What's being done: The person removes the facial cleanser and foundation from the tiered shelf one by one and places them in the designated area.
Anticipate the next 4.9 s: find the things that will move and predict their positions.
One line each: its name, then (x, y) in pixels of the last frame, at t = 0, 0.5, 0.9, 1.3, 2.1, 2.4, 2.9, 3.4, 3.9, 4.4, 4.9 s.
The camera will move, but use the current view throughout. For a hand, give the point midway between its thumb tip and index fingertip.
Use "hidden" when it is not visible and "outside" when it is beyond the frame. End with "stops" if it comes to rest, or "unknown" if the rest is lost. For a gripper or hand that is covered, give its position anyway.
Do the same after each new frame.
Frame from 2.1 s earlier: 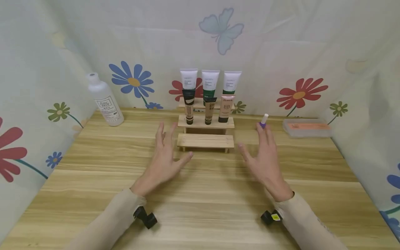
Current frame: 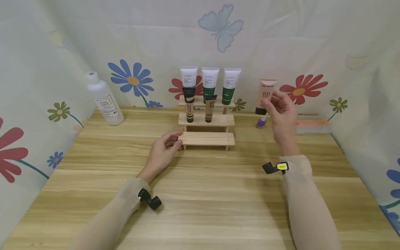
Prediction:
pink BB cream tube: (265, 97) (313, 108) (325, 129) (323, 146) (316, 150) (317, 153) (319, 157) stops
right hand: (260, 97) (306, 106) (320, 126) (317, 141) (312, 145) (315, 145) (324, 138) (290, 117) (239, 103) (209, 105) (206, 107)

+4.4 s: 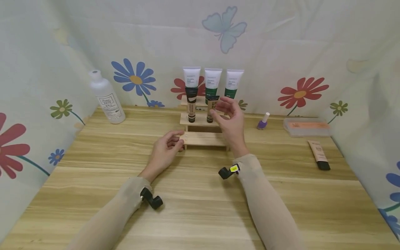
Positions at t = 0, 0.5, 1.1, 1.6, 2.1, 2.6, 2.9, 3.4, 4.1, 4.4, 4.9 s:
small tan foundation tube: (211, 110) (212, 109) (224, 101) (250, 99) (280, 104) (301, 115) (305, 124) (295, 140) (289, 146) (289, 148) (291, 149)
right hand: (211, 105) (208, 108) (220, 100) (244, 96) (274, 101) (294, 110) (297, 120) (289, 136) (283, 141) stops

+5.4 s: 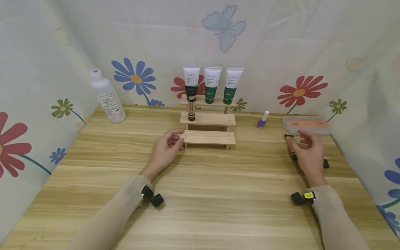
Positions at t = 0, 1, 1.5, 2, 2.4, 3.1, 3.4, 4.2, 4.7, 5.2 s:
black and beige foundation tube: (191, 103) (191, 103) (191, 103) (191, 103) (192, 103) (212, 100) (235, 94) (288, 101) (287, 116) (273, 131)
right hand: (287, 134) (245, 102) (208, 101) (190, 101) (187, 103) (207, 100) (230, 94) (281, 100) (280, 114) (268, 128)

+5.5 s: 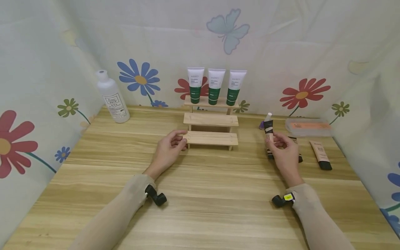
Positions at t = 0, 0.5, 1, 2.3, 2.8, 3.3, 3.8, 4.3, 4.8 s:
white and green cleanser tube: (235, 87) (235, 87) (235, 87) (235, 87) (235, 87) (235, 86) (237, 86) (252, 83) (276, 89)
right hand: (263, 135) (261, 139) (262, 138) (257, 104) (239, 91) (229, 89) (232, 89) (246, 86) (269, 91)

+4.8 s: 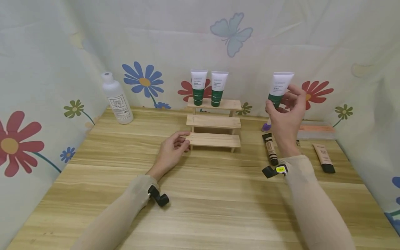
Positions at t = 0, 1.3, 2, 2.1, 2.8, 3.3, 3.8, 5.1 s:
white and green cleanser tube: (279, 91) (349, 144) (351, 185) (351, 189) (346, 198) (347, 199) (347, 199) (349, 204)
right hand: (271, 93) (342, 144) (344, 184) (344, 187) (340, 195) (341, 194) (344, 193) (297, 120)

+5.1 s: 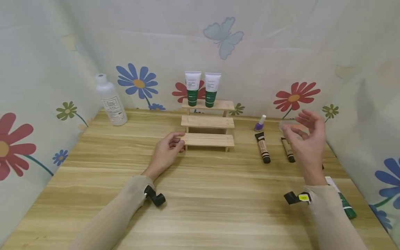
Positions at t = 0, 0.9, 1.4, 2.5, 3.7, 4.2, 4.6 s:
white and green cleanser tube: (211, 90) (211, 90) (212, 89) (223, 92) (287, 129) (303, 146) (306, 166)
right hand: (287, 119) (217, 94) (207, 91) (217, 95) (281, 128) (297, 147) (301, 164)

